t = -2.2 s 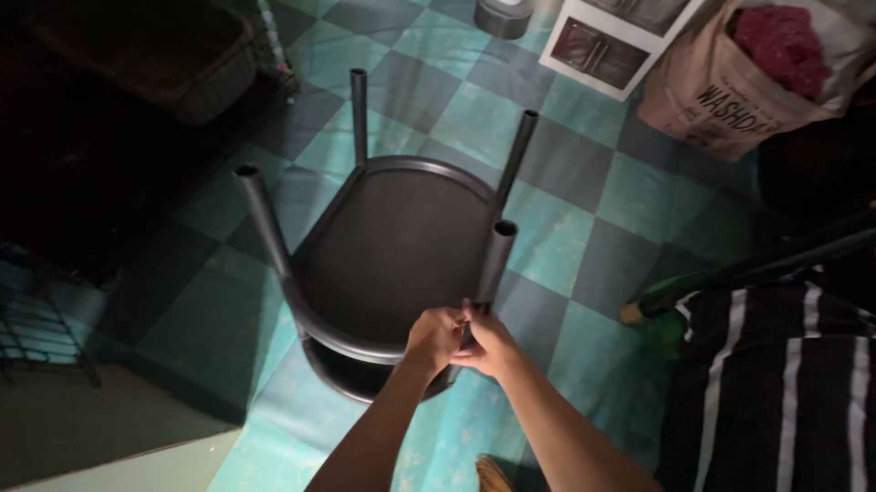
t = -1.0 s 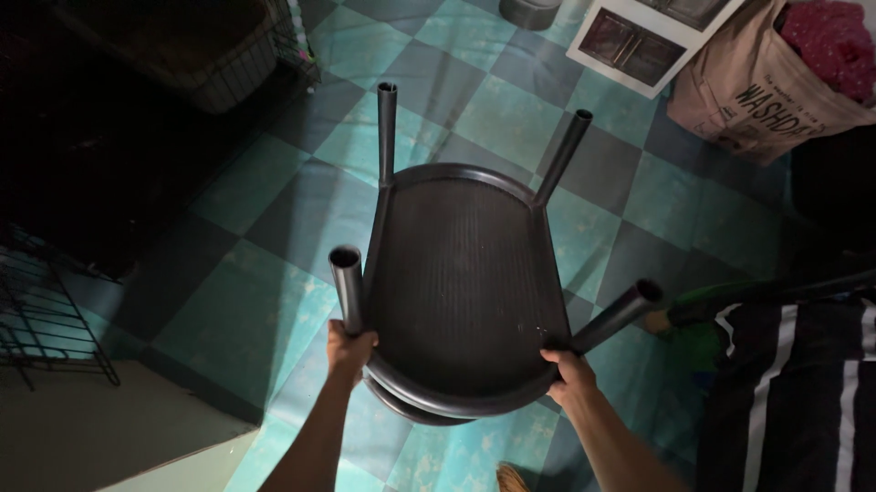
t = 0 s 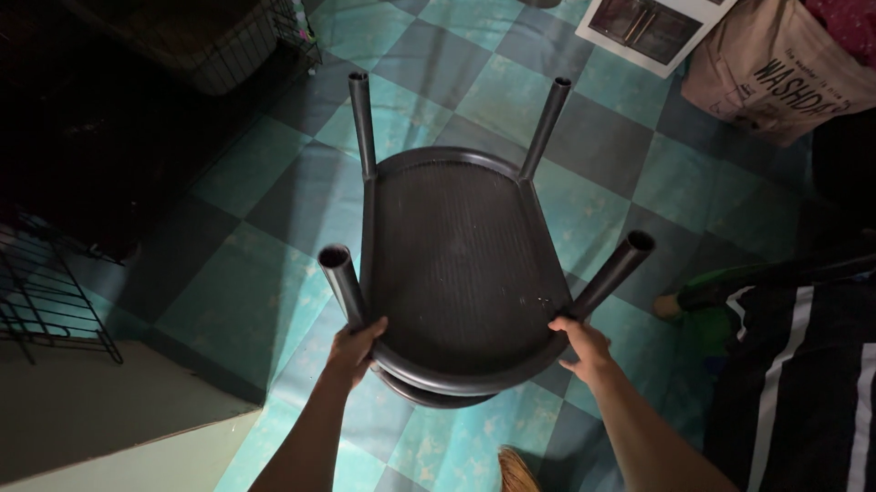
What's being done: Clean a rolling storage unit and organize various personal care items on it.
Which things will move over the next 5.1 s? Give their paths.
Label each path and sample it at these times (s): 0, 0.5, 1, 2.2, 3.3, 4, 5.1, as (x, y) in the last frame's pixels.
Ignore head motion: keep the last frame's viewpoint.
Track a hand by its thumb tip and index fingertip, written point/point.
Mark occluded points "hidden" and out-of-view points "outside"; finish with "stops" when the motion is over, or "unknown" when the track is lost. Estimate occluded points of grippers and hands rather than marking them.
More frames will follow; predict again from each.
black oval shelf tray with four posts: (458, 267) (455, 270) (504, 267) (480, 252) (474, 250) (469, 264) outside
black lower rack tier: (438, 398) (438, 401) (421, 298) (445, 329) stops
left hand: (384, 322)/(381, 325) (380, 337)/(371, 334) (471, 378)/(451, 359) (390, 314)/(366, 288) (378, 299)/(365, 292) (356, 279)/(359, 283) (186, 82)/(231, 133)
right hand: (553, 322)/(564, 325) (549, 319)/(554, 324) (532, 346)/(578, 366) (570, 341)/(552, 344) (544, 349)/(543, 356) (573, 349)/(571, 354) (708, 116)/(663, 89)

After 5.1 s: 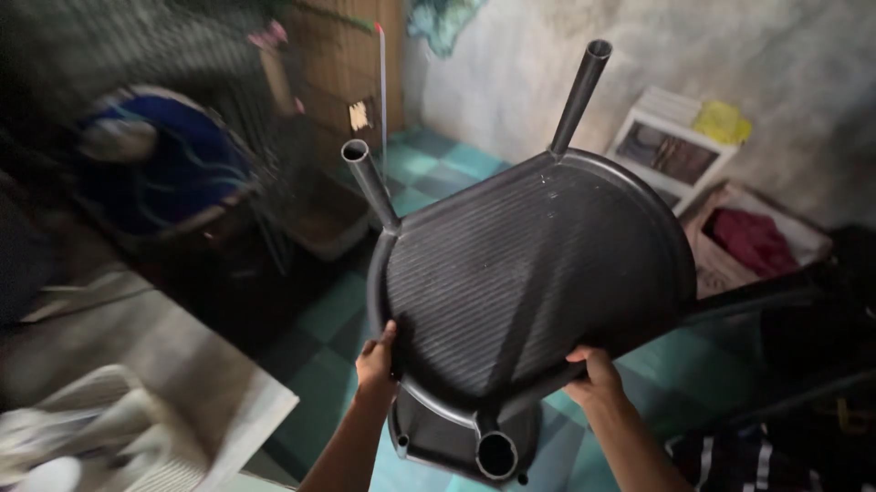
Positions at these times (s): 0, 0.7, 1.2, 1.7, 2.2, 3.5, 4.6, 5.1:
black oval shelf tray with four posts: (527, 280) (379, 77) outside hidden hidden hidden hidden hidden
left hand: (390, 325)/(392, 335) outside/(32, 337) unknown
right hand: (570, 356)/(565, 334) (482, 242)/(472, 222) (205, 378)/(188, 338) unknown

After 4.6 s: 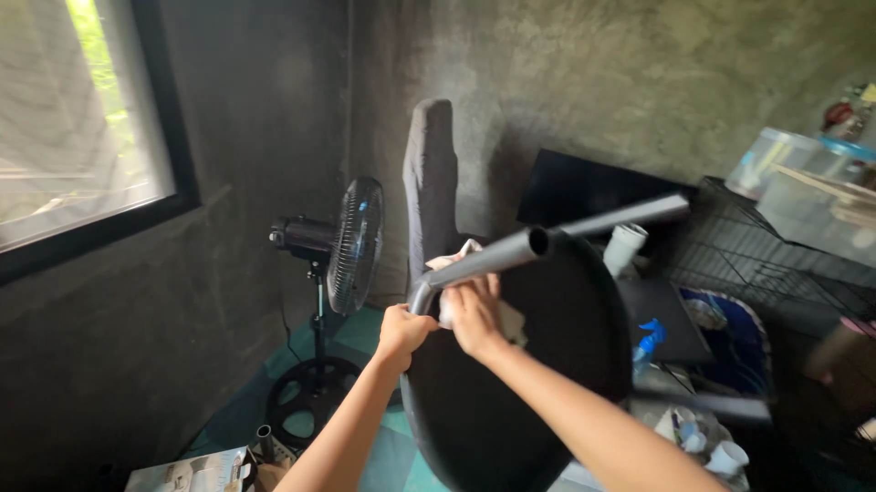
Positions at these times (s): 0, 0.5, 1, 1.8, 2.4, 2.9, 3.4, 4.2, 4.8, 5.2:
black oval shelf tray with four posts: (520, 358) (520, 317) (498, 310) (503, 332) (519, 268) (497, 231) (523, 274) (541, 336) (476, 294) (477, 285)
off-white cleaning cloth: (472, 290) (408, 299) (490, 300) (623, 241) (509, 319) (552, 298) (508, 275) (563, 262) (638, 355) (644, 393)
left hand: (435, 324)/(427, 316) (416, 300)/(419, 296) (404, 309)/(403, 301) (373, 338)/(381, 329) (422, 275)/(419, 279) (395, 270)/(403, 267) (408, 282)/(413, 284) (424, 328)/(431, 319) (383, 313)/(383, 304) (388, 326)/(386, 320)
right hand: (447, 289)/(451, 259) (387, 305)/(368, 281) (467, 288)/(457, 289) (546, 233)/(560, 200) (430, 316)/(448, 275) (488, 271)/(525, 250) (434, 267)/(455, 232) (530, 211)/(521, 213) (610, 312)/(603, 297) (631, 361)/(629, 350)

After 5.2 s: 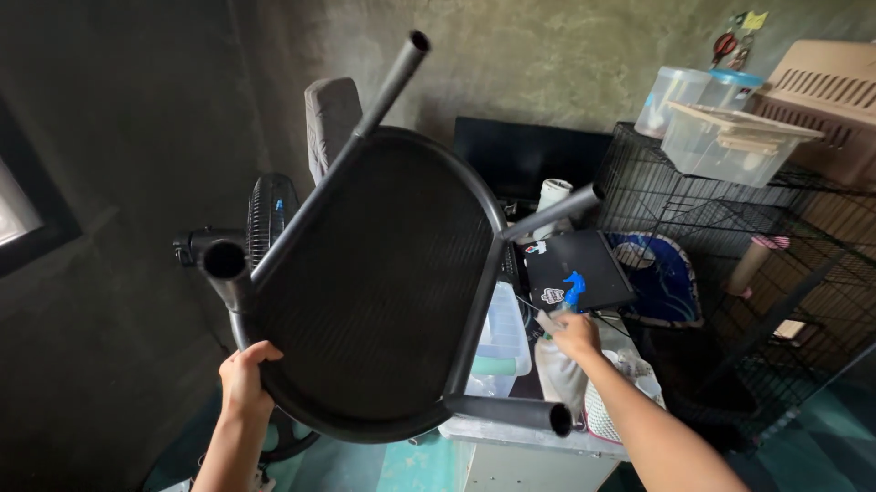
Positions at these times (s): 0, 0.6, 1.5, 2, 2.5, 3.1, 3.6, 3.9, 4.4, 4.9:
black oval shelf tray with four posts: (376, 284) (401, 308) (252, 445) outside outside outside outside outside outside outside
off-white cleaning cloth: (558, 366) (552, 409) (552, 409) hidden hidden hidden hidden hidden hidden hidden
left hand: (274, 351)/(274, 344) (320, 376)/(322, 368) outside outside outside outside outside outside outside outside
right hand: (557, 329)/(555, 317) (527, 324)/(530, 315) (350, 387)/(354, 377) outside/(215, 463) outside outside outside outside outside outside

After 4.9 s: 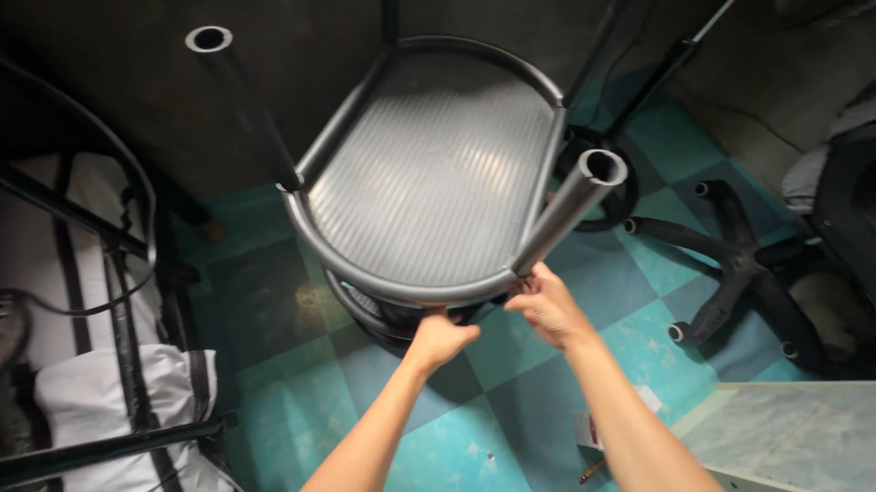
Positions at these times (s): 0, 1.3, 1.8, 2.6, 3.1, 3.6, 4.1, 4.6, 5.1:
black oval shelf tray with four posts: (427, 171) (425, 182) (421, 189) (421, 189) (412, 181) (409, 192) (418, 187) stops
left hand: (472, 328)/(459, 289) (454, 305)/(454, 306) (426, 275)/(435, 284) (527, 130)/(521, 125) (555, 153)/(544, 113) (567, 141)/(554, 125) (571, 141)/(575, 120) stops
right hand: (512, 304)/(506, 265) (495, 316)/(525, 269) (571, 284)/(570, 241) (602, 162)/(612, 135) (551, 179)/(565, 150) (533, 174)/(533, 173) (543, 179)/(538, 170) (547, 183)/(542, 173) (553, 169)/(546, 168)

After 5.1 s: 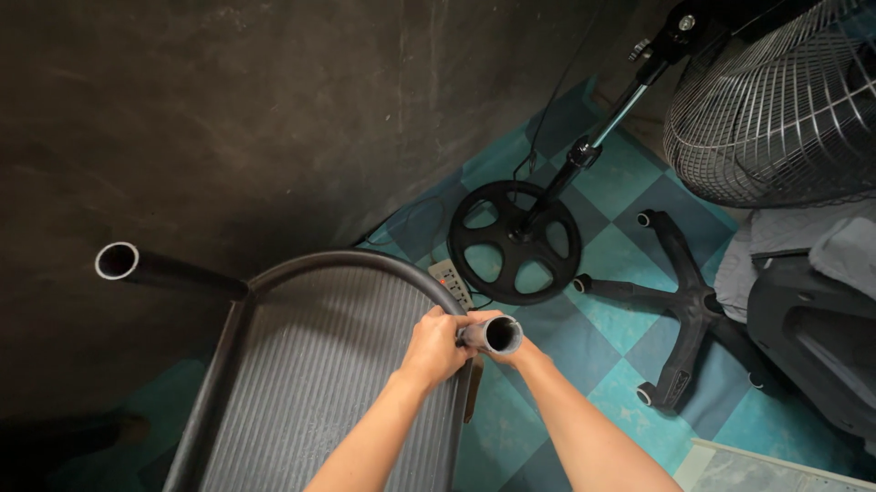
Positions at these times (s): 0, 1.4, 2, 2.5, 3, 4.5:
black oval shelf tray with four posts: (328, 399) (320, 388) (339, 401) (340, 398) (304, 390) (319, 373)
left hand: (472, 352)/(477, 318) (460, 338)/(467, 319) (323, 298)/(301, 302) (268, 309)/(243, 292) (259, 317)/(276, 296) (273, 278)/(294, 288)
right hand: (468, 337)/(462, 335) (469, 342)/(453, 320) (479, 233)/(469, 223) (230, 317)/(221, 278) (168, 306)/(188, 296) (202, 279)/(210, 269)

